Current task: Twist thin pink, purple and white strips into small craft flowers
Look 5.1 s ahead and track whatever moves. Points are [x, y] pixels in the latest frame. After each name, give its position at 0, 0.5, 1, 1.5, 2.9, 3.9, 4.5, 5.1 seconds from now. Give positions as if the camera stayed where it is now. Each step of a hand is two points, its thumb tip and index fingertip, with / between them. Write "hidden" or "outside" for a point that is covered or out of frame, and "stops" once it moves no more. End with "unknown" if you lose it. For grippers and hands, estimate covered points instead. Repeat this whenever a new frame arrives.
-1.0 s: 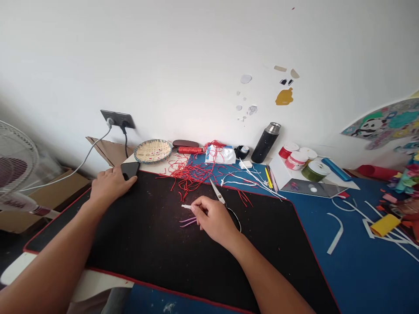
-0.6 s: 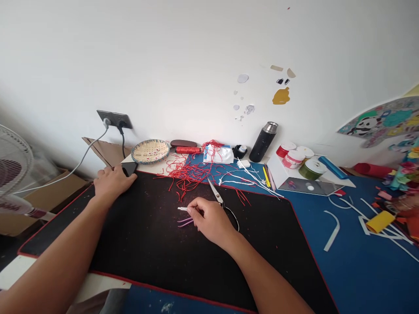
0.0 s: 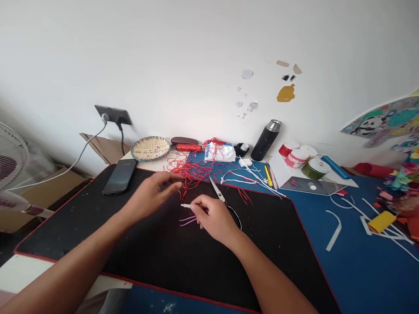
small white strip piece: [187, 206] [195, 201] [194, 201] [193, 196] [194, 199] [193, 199] [191, 201] [190, 198]
left hand: [180, 183]/[181, 179] [195, 200]/[194, 199] [194, 198]/[193, 202] [191, 193]/[189, 198] [191, 195]/[190, 198] [191, 196]/[189, 198] [193, 199]/[191, 200] [194, 200]/[193, 199]
right hand: [193, 206]/[191, 210] [197, 200]/[195, 205] [195, 200]/[194, 205] [200, 194]/[198, 200] [194, 204]/[193, 200] [195, 201]/[192, 202] [193, 201]/[193, 211] [194, 201]/[193, 208]

